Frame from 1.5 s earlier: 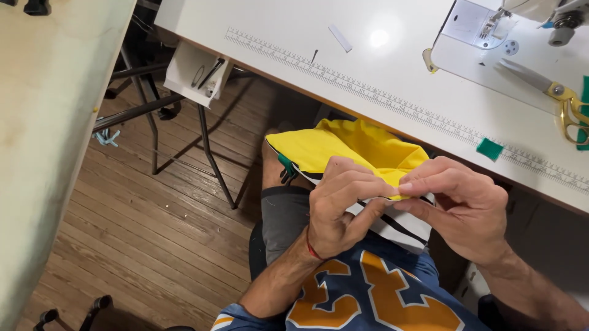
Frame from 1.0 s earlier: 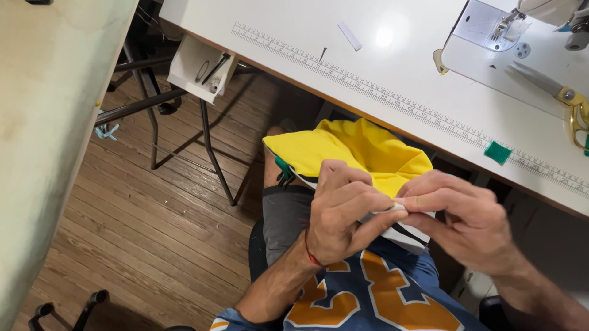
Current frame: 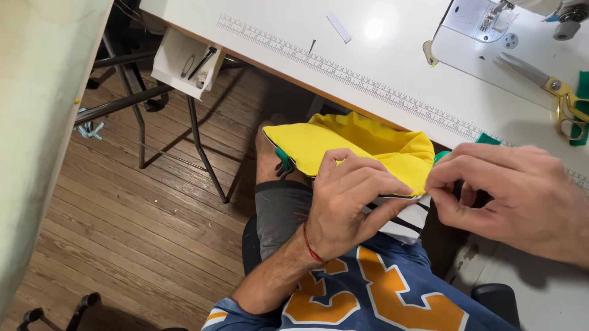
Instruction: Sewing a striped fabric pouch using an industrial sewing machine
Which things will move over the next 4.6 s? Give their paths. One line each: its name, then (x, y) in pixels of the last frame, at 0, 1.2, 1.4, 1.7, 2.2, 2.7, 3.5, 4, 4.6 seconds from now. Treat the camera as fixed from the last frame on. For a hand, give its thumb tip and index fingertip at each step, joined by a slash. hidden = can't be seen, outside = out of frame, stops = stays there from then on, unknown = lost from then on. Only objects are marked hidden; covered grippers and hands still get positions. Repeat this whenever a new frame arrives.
striped fabric pouch with yellow lining: (370, 167) (367, 175) (367, 173) (366, 172) (365, 175) (364, 179) (363, 185) (344, 128) (369, 83)
left hand: (415, 197)/(407, 191) (423, 201)/(420, 200) (421, 197)/(416, 195) (418, 194)/(406, 189) (403, 194)/(405, 185) (407, 188)/(407, 176) (420, 152)/(413, 143) outside (480, 34)/(474, 26)
right hand: (435, 183)/(435, 192) (444, 198)/(445, 205) (425, 182)/(421, 189) (411, 200)/(420, 185) (407, 190)/(410, 183) (423, 180)/(419, 179) (420, 160)/(425, 152) (519, 88)/(528, 72) (460, 57)/(478, 50)

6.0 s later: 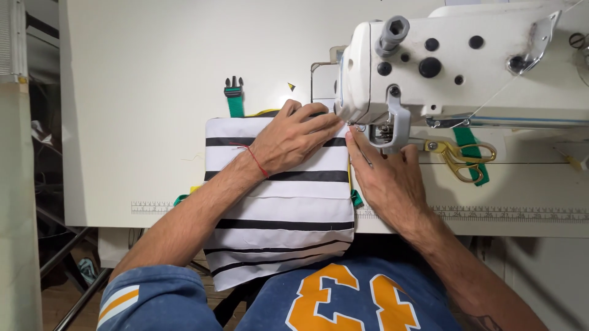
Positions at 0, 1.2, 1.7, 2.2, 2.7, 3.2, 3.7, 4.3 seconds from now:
left hand: (328, 135)/(336, 127) (337, 163)/(342, 152) (329, 177)/(338, 159) (324, 176)/(348, 161) (325, 172)/(347, 150) (328, 162)/(345, 134) (327, 161)/(348, 141) (329, 166)/(350, 137)
right hand: (357, 159)/(349, 135) (360, 178)/(355, 164) (344, 171)/(350, 175) (348, 171)/(357, 163) (344, 172)/(338, 169) (346, 143)/(344, 152) (347, 153)/(351, 166) (339, 169)/(344, 158)

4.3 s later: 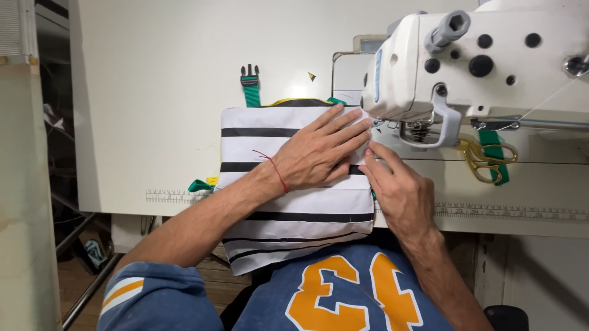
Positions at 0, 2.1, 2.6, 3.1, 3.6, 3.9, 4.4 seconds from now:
striped fabric pouch with yellow lining: (297, 186) (301, 191) (302, 191) (303, 188) (303, 179) (303, 178) (300, 171)
left hand: (349, 162)/(373, 133) (355, 163)/(374, 131) (360, 153)/(377, 124) (359, 150)/(375, 124) (360, 136)/(370, 115) (358, 134)/(368, 114) (354, 125)/(363, 111)
right hand: (361, 166)/(366, 154) (501, 191)/(529, 177) (376, 186)/(370, 161) (376, 181)/(369, 157) (378, 169)/(374, 147) (378, 167)/(375, 145) (382, 170)/(385, 144)

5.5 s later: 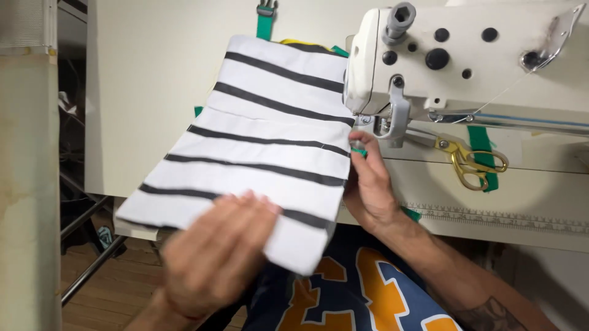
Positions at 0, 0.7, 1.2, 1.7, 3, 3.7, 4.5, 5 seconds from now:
striped fabric pouch with yellow lining: (267, 147) (284, 173) (286, 169) (285, 171) (287, 153) (287, 142) (287, 133) (287, 130)
left hand: (281, 225)/(280, 211) (335, 168)/(351, 145) (328, 171)/(344, 152) (326, 172)/(353, 142) (324, 155)/(355, 127) (327, 145)/(355, 120) (330, 140)/(349, 119) (328, 138)/(353, 115)
right hand: (347, 150)/(350, 139) (358, 169)/(372, 149) (353, 167)/(371, 152) (361, 159)/(352, 148) (379, 154)/(355, 131) (378, 148)/(357, 119) (368, 143)/(353, 121) (408, 148)/(405, 145)

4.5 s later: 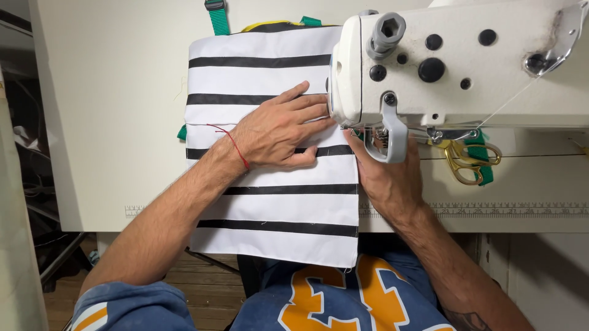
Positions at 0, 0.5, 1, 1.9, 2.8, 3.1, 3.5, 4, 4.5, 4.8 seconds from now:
striped fabric pouch with yellow lining: (272, 145) (272, 142) (271, 142) (267, 138) (265, 138) (255, 128) (258, 116) (264, 126) (258, 140) (262, 136)
left hand: (319, 148)/(336, 123) (317, 146)/(340, 119) (315, 143)/(330, 118) (312, 141)/(328, 114) (331, 253)/(369, 214) (279, 217)/(284, 197) (254, 166)/(262, 162) (244, 140)/(228, 142) (214, 158)/(206, 158) (313, 221)/(354, 190)
right hand: (358, 147)/(341, 127) (399, 145)/(396, 142) (408, 130)/(408, 122) (421, 141)/(428, 142) (380, 149)/(396, 139) (359, 154)/(386, 120) (337, 153)/(344, 130) (345, 135)/(343, 135) (335, 162)/(337, 160) (347, 150)/(358, 157)

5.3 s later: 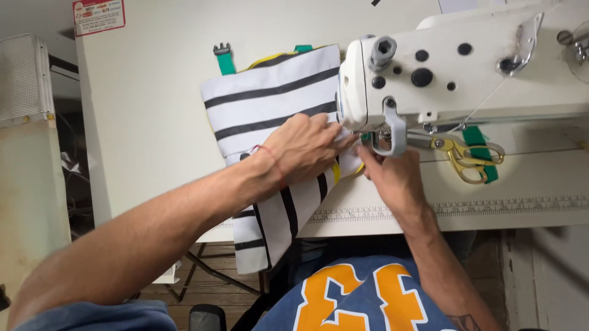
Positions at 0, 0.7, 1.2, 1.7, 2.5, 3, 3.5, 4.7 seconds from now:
striped fabric pouch with yellow lining: (281, 152) (279, 158) (283, 153) (283, 143) (282, 125) (278, 114) (274, 115) (283, 137)
left hand: (328, 156)/(345, 139) (344, 144)/(338, 143) (328, 127)/(330, 125) (325, 151)/(344, 138) (335, 168)/(350, 143) (344, 145)/(340, 144) (350, 145)/(350, 144) (362, 186)/(344, 155)
right hand: (356, 143)/(363, 154) (347, 147)/(367, 143) (351, 153)/(365, 147) (346, 154)/(355, 135) (359, 145)/(382, 136) (369, 152)/(381, 141) (383, 151)/(371, 142) (396, 155)/(359, 146)

